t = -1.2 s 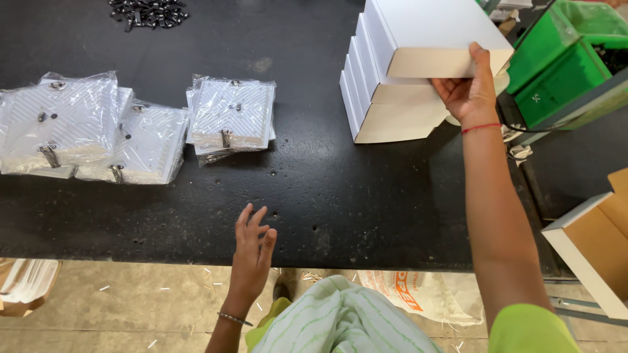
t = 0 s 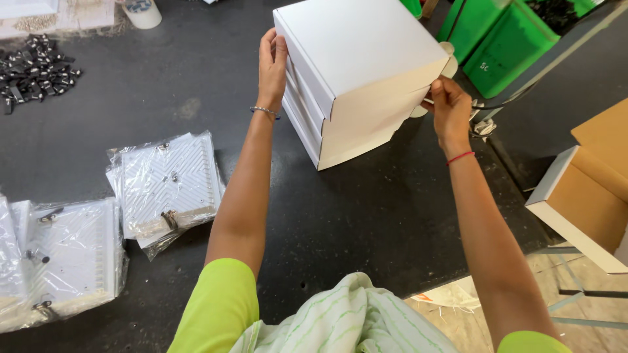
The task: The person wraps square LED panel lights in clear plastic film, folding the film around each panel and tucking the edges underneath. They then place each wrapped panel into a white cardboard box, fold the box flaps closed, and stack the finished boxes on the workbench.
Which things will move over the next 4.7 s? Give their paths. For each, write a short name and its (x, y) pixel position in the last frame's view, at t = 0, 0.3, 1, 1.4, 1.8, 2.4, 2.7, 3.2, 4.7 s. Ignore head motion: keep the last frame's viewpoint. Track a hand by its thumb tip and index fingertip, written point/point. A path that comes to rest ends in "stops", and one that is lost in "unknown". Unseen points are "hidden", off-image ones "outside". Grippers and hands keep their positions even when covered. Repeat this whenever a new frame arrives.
closed white cardboard box: (361, 49) (361, 49) (353, 66) (353, 66) (353, 66) (353, 66) (353, 66) hidden hidden
white cardboard box with brown interior: (587, 196) (587, 196) (587, 196) (587, 196) (598, 205) outside outside outside (358, 216)
plastic-wrapped square LED panel: (169, 183) (169, 183) (169, 183) (169, 183) (169, 183) (169, 183) (169, 183) (169, 183) (225, 221)
left hand: (280, 34)/(281, 24) (278, 31)/(280, 23) (287, 94)/(287, 78) (280, 103)/(276, 84) (258, 174)/(253, 160) (554, 240)/(547, 236) (575, 287)/(560, 282) (518, 276)/(510, 273) (274, 248)/(256, 219)
right hand: (435, 80)/(426, 74) (432, 81)/(423, 75) (396, 138)/(400, 125) (390, 144)/(400, 125) (541, 222)/(557, 210) (606, 314)/(612, 316) outside outside (263, 206)/(256, 208)

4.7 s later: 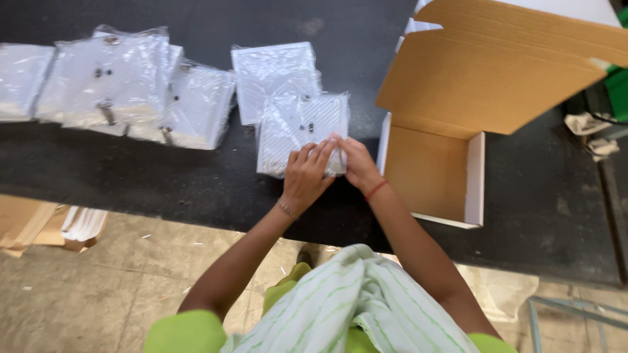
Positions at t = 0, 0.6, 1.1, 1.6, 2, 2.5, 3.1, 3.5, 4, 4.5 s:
white cardboard box with brown interior: (432, 169) (432, 169) (432, 169) (430, 166) (435, 171) (424, 177) (449, 181) (460, 141) (464, 140) (465, 137)
plastic-wrapped square LED panel: (303, 132) (466, 160) (417, 171) (417, 171) (417, 171) hidden hidden hidden hidden hidden
left hand: (335, 173)/(333, 138) (316, 159)/(292, 127) (380, 119)/(355, 83) (393, 67)/(379, 61) (382, 134)/(392, 106) (366, 215)/(371, 176) (377, 179)/(368, 128) (395, 108)/(388, 97) (408, 69)/(406, 67) (412, 71)/(409, 69)
right hand: (339, 135)/(330, 136) (501, 169)/(499, 160) (479, 152)/(487, 147) (516, 101)/(533, 95) (507, 165)/(511, 136) (460, 237)/(467, 195) (507, 204)/(523, 165) (535, 141)/(545, 119) (547, 114)/(552, 96) (543, 120)/(551, 102)

